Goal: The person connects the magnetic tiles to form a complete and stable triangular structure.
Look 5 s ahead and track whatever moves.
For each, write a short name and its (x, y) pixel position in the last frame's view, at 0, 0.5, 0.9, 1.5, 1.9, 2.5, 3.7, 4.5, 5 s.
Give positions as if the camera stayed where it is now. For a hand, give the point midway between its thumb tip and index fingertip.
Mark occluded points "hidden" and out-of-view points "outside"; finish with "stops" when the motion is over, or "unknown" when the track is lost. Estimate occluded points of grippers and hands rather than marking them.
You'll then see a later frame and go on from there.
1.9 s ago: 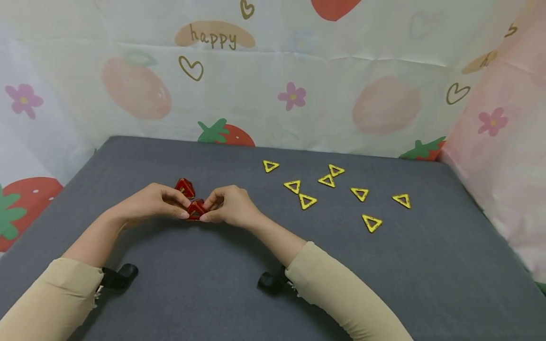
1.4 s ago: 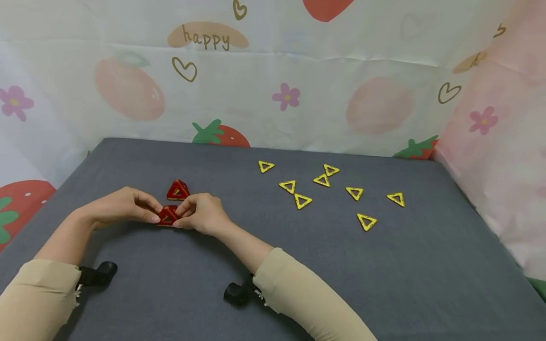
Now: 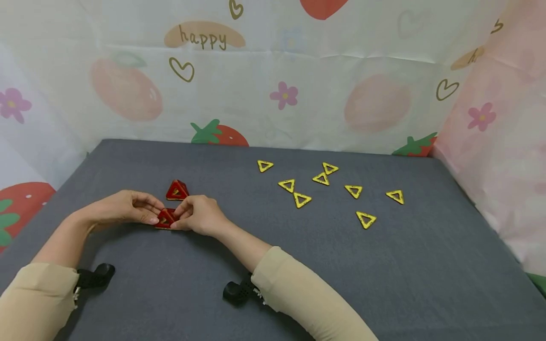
yellow and red triangle tile: (365, 220) (365, 220) (365, 220) (365, 220) (365, 220) (365, 220) (365, 218) (339, 217) (295, 243)
left hand: (167, 211) (167, 188) (188, 179) (240, 188) (254, 175) (258, 159) (260, 163) stops
right hand: (178, 218) (201, 216) (257, 201) (337, 193) (355, 204) (355, 210) (351, 213) (330, 210) (290, 233)

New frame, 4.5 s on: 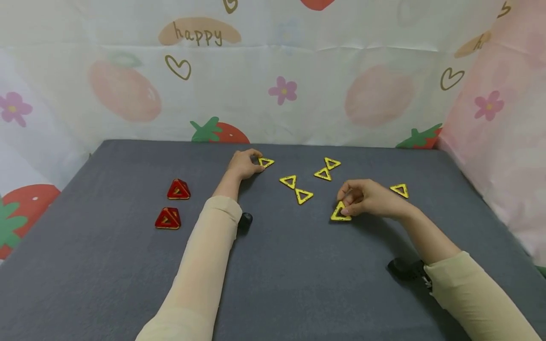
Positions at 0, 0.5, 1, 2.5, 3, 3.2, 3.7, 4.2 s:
yellow and red triangle tile: (340, 213) (296, 240) (289, 248) stops
yellow and red triangle tile: (265, 163) (265, 163) (265, 163) (263, 163) (265, 164) (276, 169) (282, 192) (270, 224)
left hand: (260, 161) (260, 161) (260, 161) (260, 162) (263, 160) (272, 164) (279, 187) (269, 216)
right hand: (332, 206) (290, 230) (282, 238) (284, 243) stops

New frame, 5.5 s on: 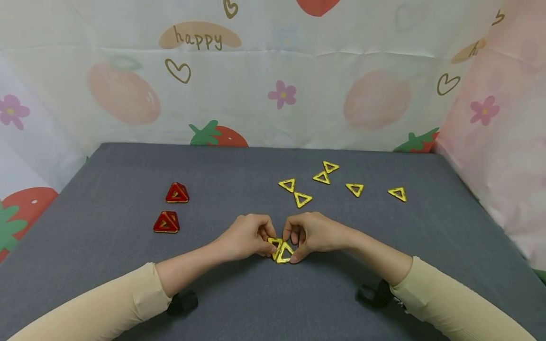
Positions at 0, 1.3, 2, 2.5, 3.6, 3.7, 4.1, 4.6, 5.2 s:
right hand: (284, 246) (285, 246) (289, 233) (305, 191) (293, 195) (293, 195) (293, 196) (293, 197) (300, 196)

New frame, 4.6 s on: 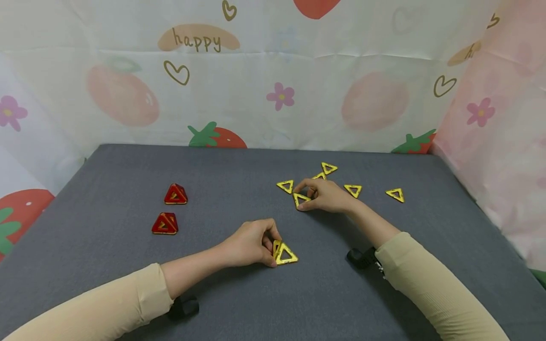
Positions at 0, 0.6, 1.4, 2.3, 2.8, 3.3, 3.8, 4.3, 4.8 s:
yellow and red triangle tile: (301, 201) (304, 200) (303, 209) (298, 236) (297, 241) (295, 245) (291, 247) stops
right hand: (291, 198) (298, 197) (297, 205) (292, 232) (291, 236) (289, 242) (286, 244) stops

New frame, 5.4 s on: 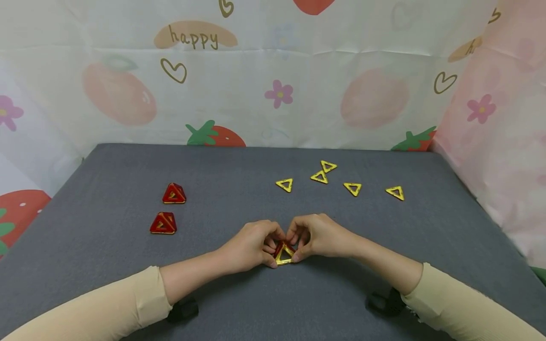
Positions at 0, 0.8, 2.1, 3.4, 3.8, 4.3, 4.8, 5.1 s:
yellow and red triangle tile: (285, 185) (285, 185) (285, 185) (286, 185) (288, 187) (289, 187) (292, 189) (296, 191)
right hand: (285, 246) (286, 244) (284, 181) (284, 185) (287, 186) (287, 182) (289, 188) (293, 190)

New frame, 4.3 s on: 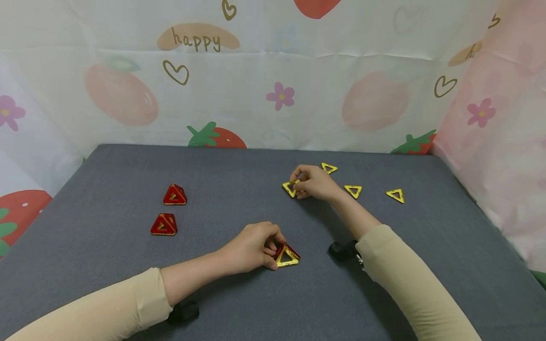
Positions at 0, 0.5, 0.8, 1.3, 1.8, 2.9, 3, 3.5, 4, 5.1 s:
yellow and red triangle tile: (290, 189) (293, 191) (297, 193) (293, 200) (294, 221) (288, 259) stops
right hand: (288, 184) (290, 189) (293, 192) (291, 198) (291, 213) (282, 251) (281, 252) (281, 250) (288, 247) (288, 253)

